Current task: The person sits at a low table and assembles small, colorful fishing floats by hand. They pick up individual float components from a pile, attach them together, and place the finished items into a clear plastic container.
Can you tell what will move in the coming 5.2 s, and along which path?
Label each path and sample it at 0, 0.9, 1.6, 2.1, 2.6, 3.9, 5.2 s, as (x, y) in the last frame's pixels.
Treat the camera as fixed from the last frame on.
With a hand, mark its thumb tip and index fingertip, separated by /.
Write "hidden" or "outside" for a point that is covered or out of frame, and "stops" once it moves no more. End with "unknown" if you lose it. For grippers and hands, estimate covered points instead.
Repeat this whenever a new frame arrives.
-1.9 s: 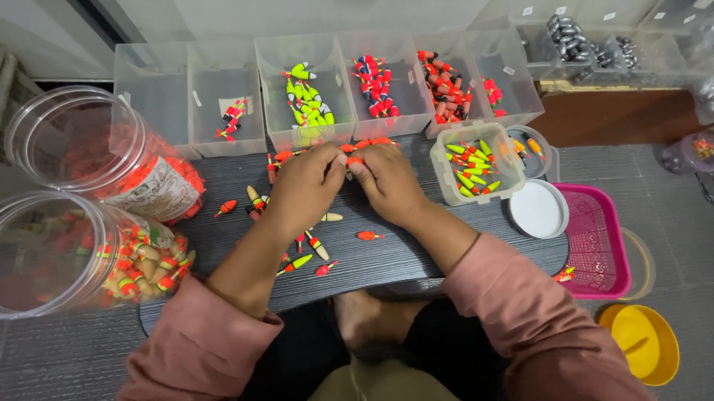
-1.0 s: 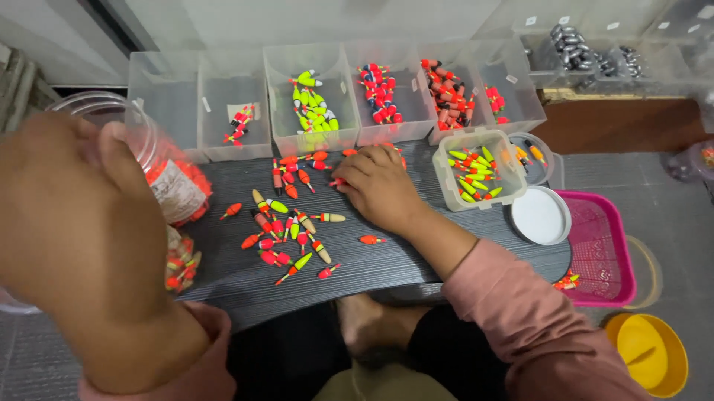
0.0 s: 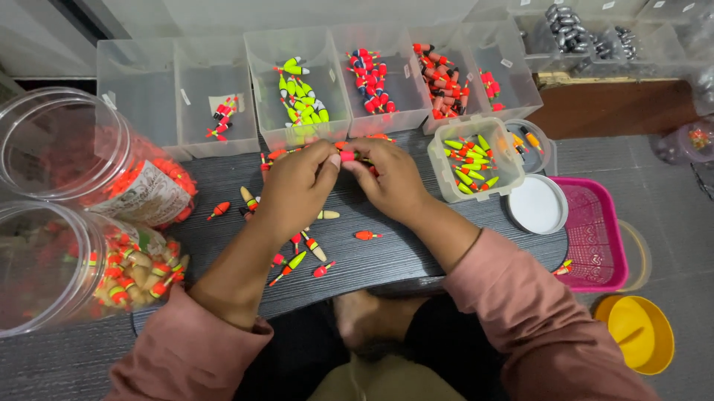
orange fishing float: hidden (375, 170) (367, 168) (341, 166) (343, 158) stops
left hand: (336, 161)/(339, 166) (335, 164)/(335, 166) (317, 161)/(316, 156) (327, 174)/(329, 160) (331, 159)/(328, 155) stops
right hand: (344, 164)/(343, 145) (399, 140)/(397, 129) (378, 179)/(377, 164) (343, 175)/(339, 157) (345, 167)/(344, 153) (346, 164)/(345, 149) (344, 166)/(341, 154)

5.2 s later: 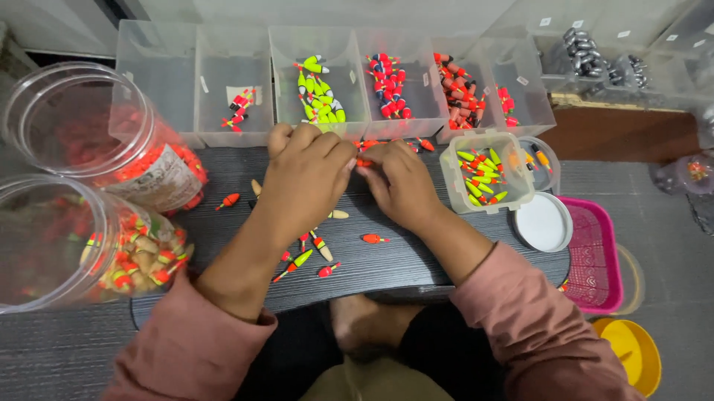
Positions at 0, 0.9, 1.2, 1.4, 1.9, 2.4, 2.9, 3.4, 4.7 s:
orange fishing float: (364, 163) (365, 155) (367, 154) (366, 152) (97, 70) hidden hidden hidden hidden
beige float with orange tip: (337, 214) (337, 214) (337, 214) (337, 214) (337, 214) (337, 214) (359, 158) (358, 149) (136, 208)
left hand: (348, 162)/(350, 153) (355, 154)/(350, 154) (357, 155)/(351, 155) (356, 155)/(352, 151) (323, 140)/(326, 150) (330, 137)/(334, 131) (340, 161)/(340, 151) (338, 153)/(341, 142) (97, 248)/(99, 238)
right hand: (360, 169)/(359, 157) (361, 164)/(368, 144) (365, 164)/(367, 147) (368, 159)/(368, 147) (111, 91)/(114, 49) (325, 229)/(327, 209) (350, 166)/(353, 150) (359, 154)/(363, 141) (325, 213)/(323, 202)

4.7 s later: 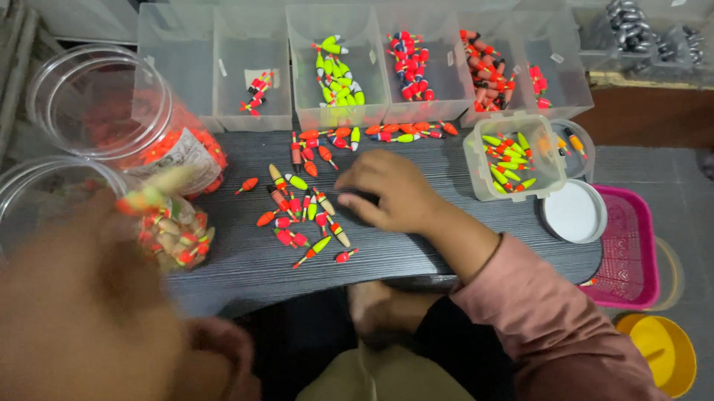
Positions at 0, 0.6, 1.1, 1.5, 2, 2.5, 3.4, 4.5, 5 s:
beige float with orange tip: (324, 202) (339, 178) (352, 158) (356, 154) (354, 154) (353, 155) hidden hidden hidden
beige float with orange tip: (339, 233) (339, 233) (339, 233) (339, 233) (339, 233) (339, 233) (342, 220) (359, 154) (353, 156)
left hand: (118, 227)/(120, 218) (309, 197)/(304, 179) (335, 163)/(339, 160) (336, 155)/(343, 159) (335, 155)/(337, 159) (334, 156)/(337, 159) (30, 242)/(50, 249) (338, 160)/(337, 161) (334, 156)/(333, 162)
right hand: (341, 197)/(339, 186) (341, 183)/(336, 166) (358, 161)/(353, 149) (357, 159)/(358, 147) (356, 157)/(354, 147) (357, 158)/(357, 152) (340, 232)/(348, 219) (353, 166)/(355, 146) (357, 160)/(354, 150)

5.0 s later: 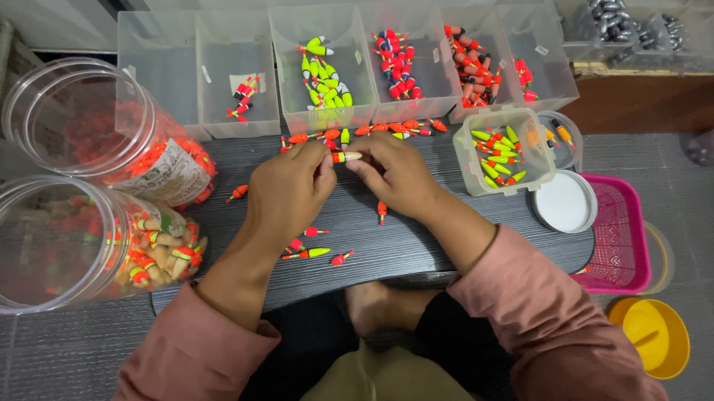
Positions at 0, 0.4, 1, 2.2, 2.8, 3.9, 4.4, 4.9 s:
beige float with orange tip: (346, 157) (346, 154) (199, 245) hidden hidden hidden hidden hidden
small pink fishing float: (339, 258) (339, 258) (339, 258) (339, 258) (343, 239) (382, 266) stops
pile of colorful fishing floats: (284, 212) (284, 212) (284, 212) (326, 190) (375, 189) (388, 165) stops
left hand: (327, 158)/(326, 164) (326, 156)/(327, 161) (172, 267)/(182, 293) (184, 376)/(181, 365) (364, 254)/(329, 164) (353, 170)/(348, 159) (348, 163)/(345, 153) (342, 158)/(344, 155)
right hand: (350, 161)/(347, 151) (349, 162)/(347, 149) (364, 172)/(388, 177) (299, 192)/(291, 156) (381, 147)/(379, 143) (365, 145)/(349, 137) (372, 142)/(357, 136) (374, 139)/(363, 130)

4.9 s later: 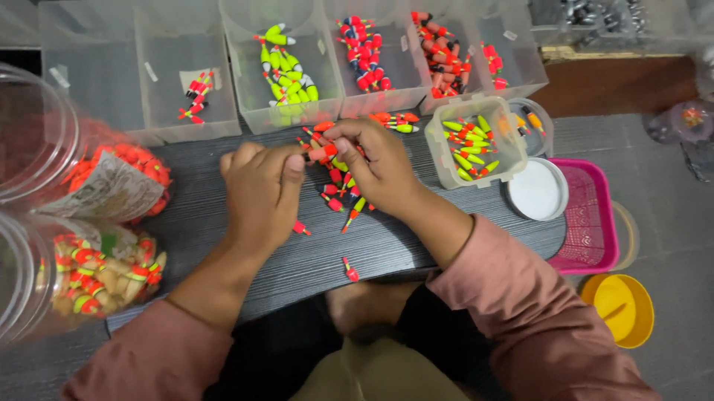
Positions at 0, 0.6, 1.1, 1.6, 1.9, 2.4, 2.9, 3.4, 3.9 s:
salmon and black fishing float: (320, 154) (325, 157) (457, 64) hidden hidden hidden hidden hidden hidden
small pink fishing float: (351, 273) (351, 273) (351, 273) (366, 256) (310, 169) (316, 165) (317, 167) (330, 148) (105, 98)
left hand: (305, 160)/(309, 156) (318, 168)/(309, 159) (348, 270)/(365, 249) (357, 255)/(359, 247) (314, 176)/(315, 170) (310, 169)/(313, 169) (306, 167)/(308, 174) (310, 168)/(306, 165) (311, 180)/(304, 183)
right hand: (339, 138)/(326, 129) (341, 143)/(327, 137) (464, 67)/(469, 50) (414, 88)/(407, 80) (333, 177)/(330, 148) (319, 171)/(314, 159) (318, 176)/(316, 161) (321, 156)/(320, 139) (132, 46)/(137, 10)

